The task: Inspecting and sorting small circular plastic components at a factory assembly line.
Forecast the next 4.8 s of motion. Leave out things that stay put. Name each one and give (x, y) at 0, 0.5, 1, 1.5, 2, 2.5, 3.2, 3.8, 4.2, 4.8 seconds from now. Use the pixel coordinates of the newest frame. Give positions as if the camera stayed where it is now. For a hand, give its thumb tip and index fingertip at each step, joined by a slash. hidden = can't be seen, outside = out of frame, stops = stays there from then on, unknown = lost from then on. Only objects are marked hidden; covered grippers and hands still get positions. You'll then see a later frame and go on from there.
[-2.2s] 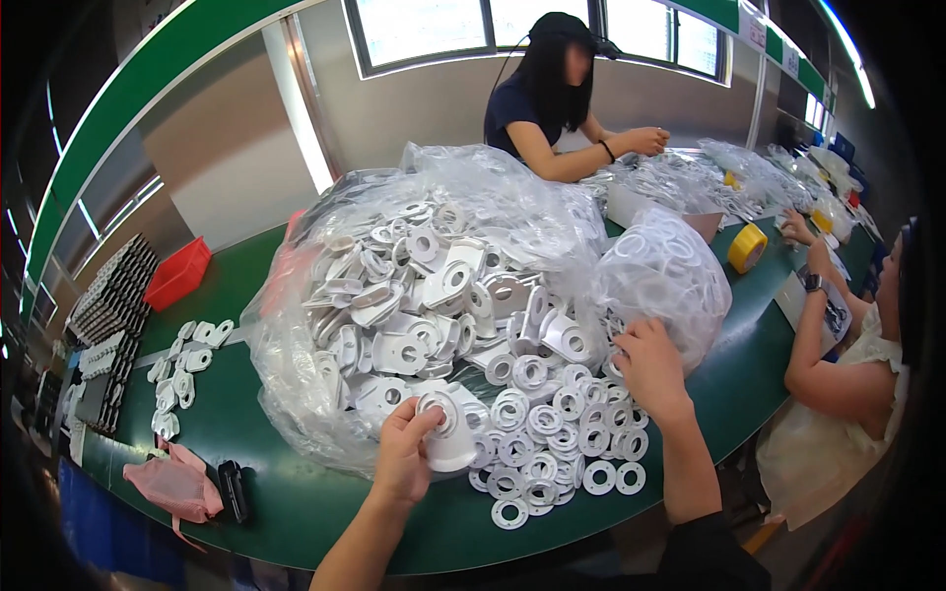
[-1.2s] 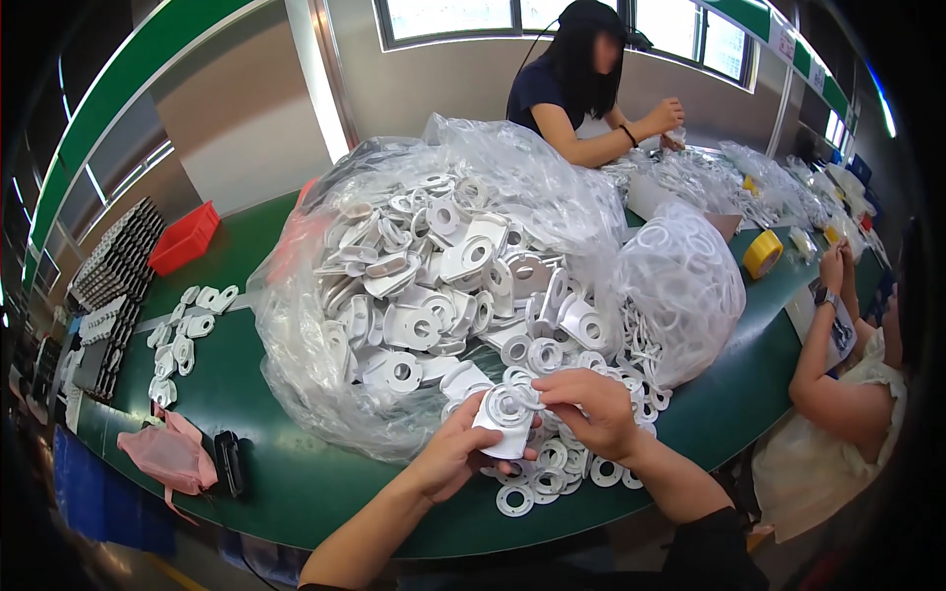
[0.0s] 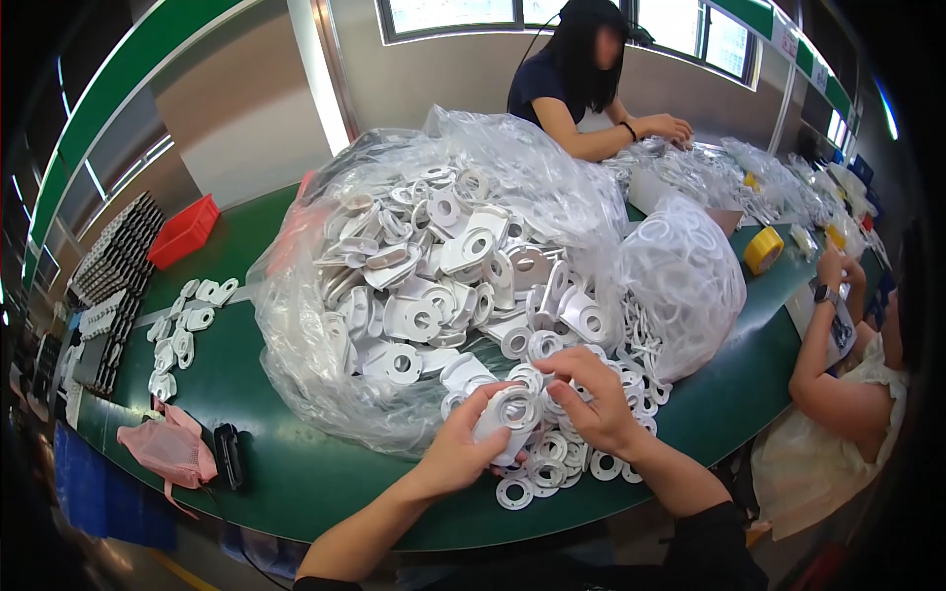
white plastic plate with round hole: (507, 421) (523, 421) (539, 429) (544, 434) (546, 438) (541, 442) (514, 422) (206, 344) hidden hidden
left hand: (511, 434)/(518, 388) (524, 425)/(516, 417) (530, 426)/(518, 430) (540, 436)/(543, 420) (537, 433)/(534, 428) (530, 424)/(522, 424) (519, 449)/(514, 395) (298, 339)/(277, 320) (447, 400)/(468, 369) (443, 390)/(451, 369)
right hand: (552, 389)/(540, 372) (549, 414)/(534, 402) (547, 411)/(547, 405) (551, 408)/(541, 403) (550, 416)/(543, 412) (542, 416)/(545, 417) (540, 418)/(531, 391) (562, 375)/(556, 361) (529, 416)/(517, 392) (508, 449)/(501, 431)

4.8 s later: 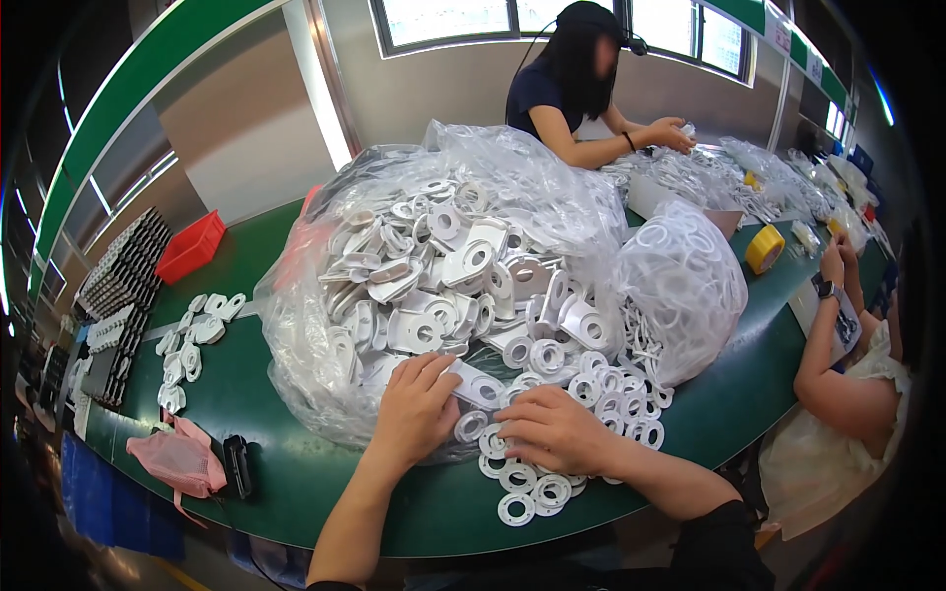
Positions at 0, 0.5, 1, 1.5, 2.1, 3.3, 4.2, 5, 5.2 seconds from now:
white plastic plate with round hole: (475, 384) (478, 383) (460, 368) (480, 401) (505, 423) (488, 412) (520, 428) (518, 435) (526, 440)
thin white ring: hidden hidden hidden hidden hidden (642, 303) (528, 410) (532, 425) (539, 430)
flat white plastic washer: hidden hidden hidden (529, 383) (505, 400) (486, 398) (527, 413) (532, 425) (539, 430)
left hand: (449, 399)/(457, 378) (464, 398)/(485, 358) (447, 386)/(459, 365) (448, 386)/(480, 374) (480, 412)/(533, 416) (487, 402)/(502, 395) (520, 446)/(528, 404) (529, 446)/(530, 409) (534, 438)/(531, 427)
right hand: (513, 455)/(506, 438) (499, 455)/(483, 429) (490, 468)/(496, 450) (542, 389)/(537, 379) (525, 419)/(524, 405) (652, 317)/(654, 316) (548, 406)/(530, 397) (542, 414)/(533, 402) (551, 421)/(544, 412)

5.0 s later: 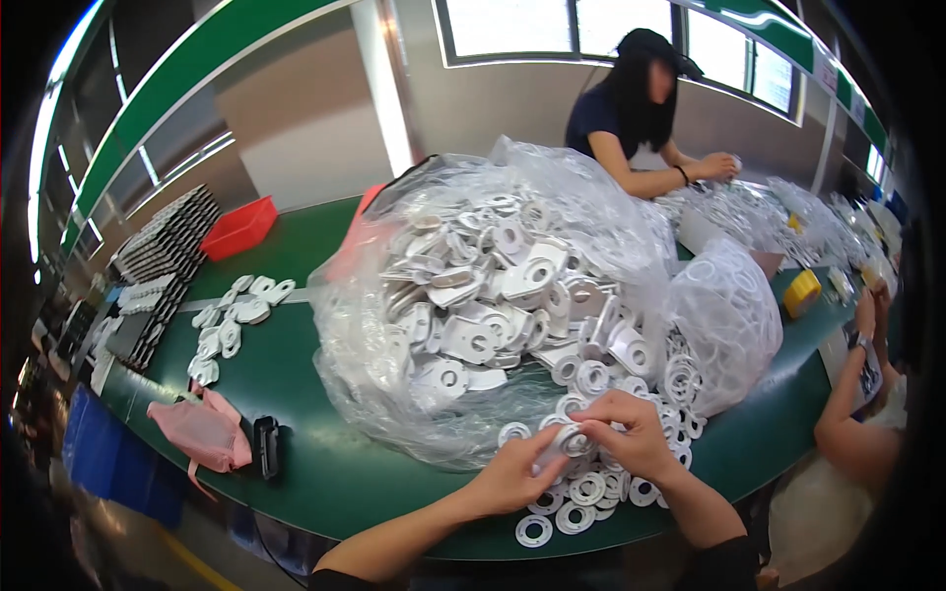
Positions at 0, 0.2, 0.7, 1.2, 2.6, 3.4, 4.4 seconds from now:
white plastic plate with round hole: (562, 448) (568, 453) (567, 440) (567, 457) (558, 431) (265, 335) (265, 335)
white plastic plate with round hole: (440, 378) (440, 378) (440, 378) (440, 378) (440, 378) hidden (539, 437)
thin white ring: (573, 440) (579, 446) (575, 422) (576, 447) (569, 418) hidden hidden
flat white plastic washer: (573, 440) (579, 446) (575, 422) hidden (569, 418) hidden hidden
flat white plastic washer: hidden hidden hidden hidden hidden (592, 380) (539, 418)
left hand: (568, 460)/(574, 425) (573, 453)/(571, 443) (563, 435)/(563, 427) (571, 442)/(572, 445) (547, 443)/(547, 396) (472, 359)/(484, 323) (542, 412)/(555, 416)
right hand: (585, 430)/(578, 418) (591, 439)/(587, 429) (591, 429)/(584, 407) (586, 434)/(572, 423) (598, 417)/(588, 397) (598, 402)/(597, 370) (688, 364)/(683, 348)

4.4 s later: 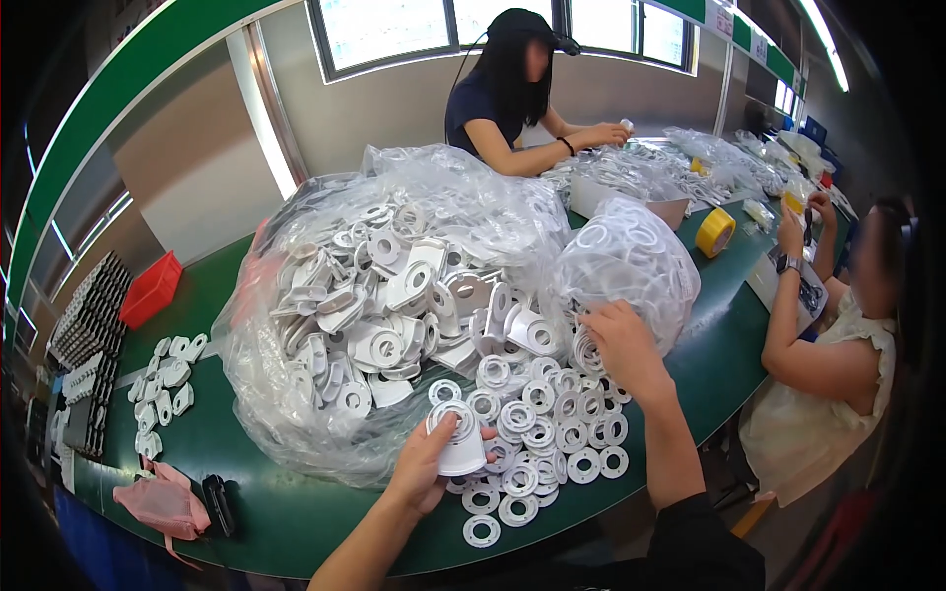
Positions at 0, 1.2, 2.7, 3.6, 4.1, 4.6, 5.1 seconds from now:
white plastic plate with round hole: (458, 439) (461, 422) (476, 424) (495, 450) (488, 442) (500, 460) (504, 442)
thin white ring: hidden hidden (575, 342) (496, 433) (493, 431) (501, 450) (499, 438)
flat white plastic washer: (451, 421) (458, 409) (472, 411) (496, 436) (493, 431) (496, 435) (499, 438)
left hand: (451, 416)/(468, 416) (467, 434)/(470, 405) (480, 446)/(478, 407) (498, 456)/(503, 419) (493, 451)/(494, 420) (488, 447)/(481, 455) (489, 440)/(493, 437)
right hand: (595, 333)/(585, 319) (621, 295)/(619, 287) (574, 335)/(562, 317) (503, 424)/(487, 413) (501, 420)/(488, 410) (499, 439)/(497, 432) (504, 420)/(494, 416)

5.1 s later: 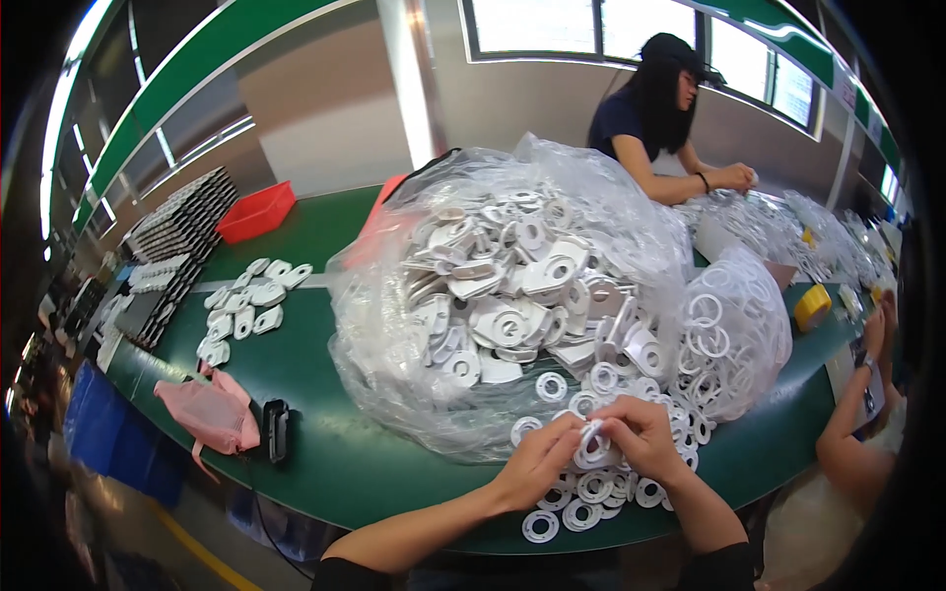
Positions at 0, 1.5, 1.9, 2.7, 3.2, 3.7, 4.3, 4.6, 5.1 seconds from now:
white plastic plate with round hole: (591, 448) (473, 380) hidden hidden hidden hidden hidden hidden hidden
white plastic plate with round hole: (498, 322) (498, 322) (498, 322) (518, 354) (538, 390) (548, 399) (585, 444) (575, 436) (580, 429)
thin white ring: (705, 310) (705, 310) (705, 310) (705, 310) (705, 310) (705, 310) (705, 310) (705, 310) (734, 316)
flat white plastic washer: hidden (607, 377) (607, 377) (607, 377) (607, 378) (592, 394) (588, 420) (572, 418) (584, 415)
left hand: (587, 441)/(589, 439) (457, 377)/(455, 351) (364, 288)/(357, 269) (539, 371)/(539, 361) (550, 395)/(545, 379) (558, 379)/(555, 370) (588, 422)/(592, 401) (578, 419)/(586, 404) (581, 423)/(592, 409)
right hand: (603, 426)/(595, 420) (605, 421)/(597, 405) (613, 406)/(611, 388) (615, 403)/(612, 388) (613, 401)/(611, 386) (606, 403)/(601, 385) (610, 410)/(608, 391) (712, 331)/(725, 315) (740, 320)/(746, 307)

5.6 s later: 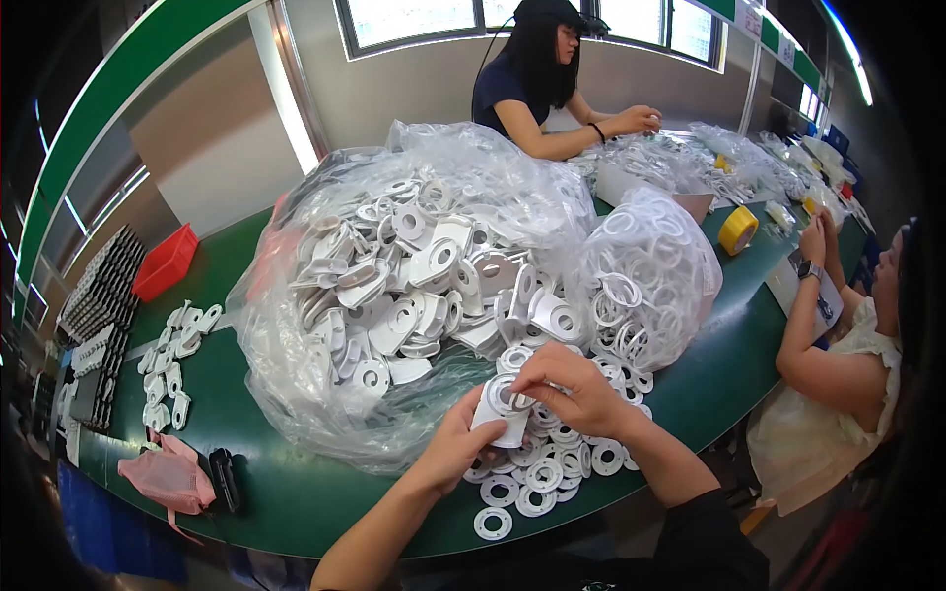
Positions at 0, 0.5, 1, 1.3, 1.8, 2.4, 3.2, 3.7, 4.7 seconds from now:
white plastic plate with round hole: (501, 412) (514, 432) (513, 436) (512, 424) (517, 440) (523, 415) (516, 385) (514, 392) hidden
thin white ring: (513, 393) (527, 416) (523, 418) (520, 411) (525, 426) (515, 414) (520, 372) (522, 377) hidden
flat white plastic washer: (507, 394) (524, 416) (522, 413) (520, 411) (525, 426) (516, 414) (523, 370) (525, 375) hidden
left hand: (507, 426)/(512, 390) (509, 444)/(524, 401) (517, 432)/(528, 407) (516, 432)/(520, 400) (509, 416)/(509, 416) (496, 405)/(513, 413) (526, 410)/(502, 379) (513, 421)/(496, 382) (505, 510)/(507, 448)
right hand: (529, 390)/(523, 383) (522, 410)/(507, 400) (523, 411)/(505, 403) (524, 397)/(513, 382) (518, 408)/(523, 404) (530, 385)/(521, 385) (543, 368)/(545, 375) (537, 389)/(534, 375) (570, 495)/(541, 449)

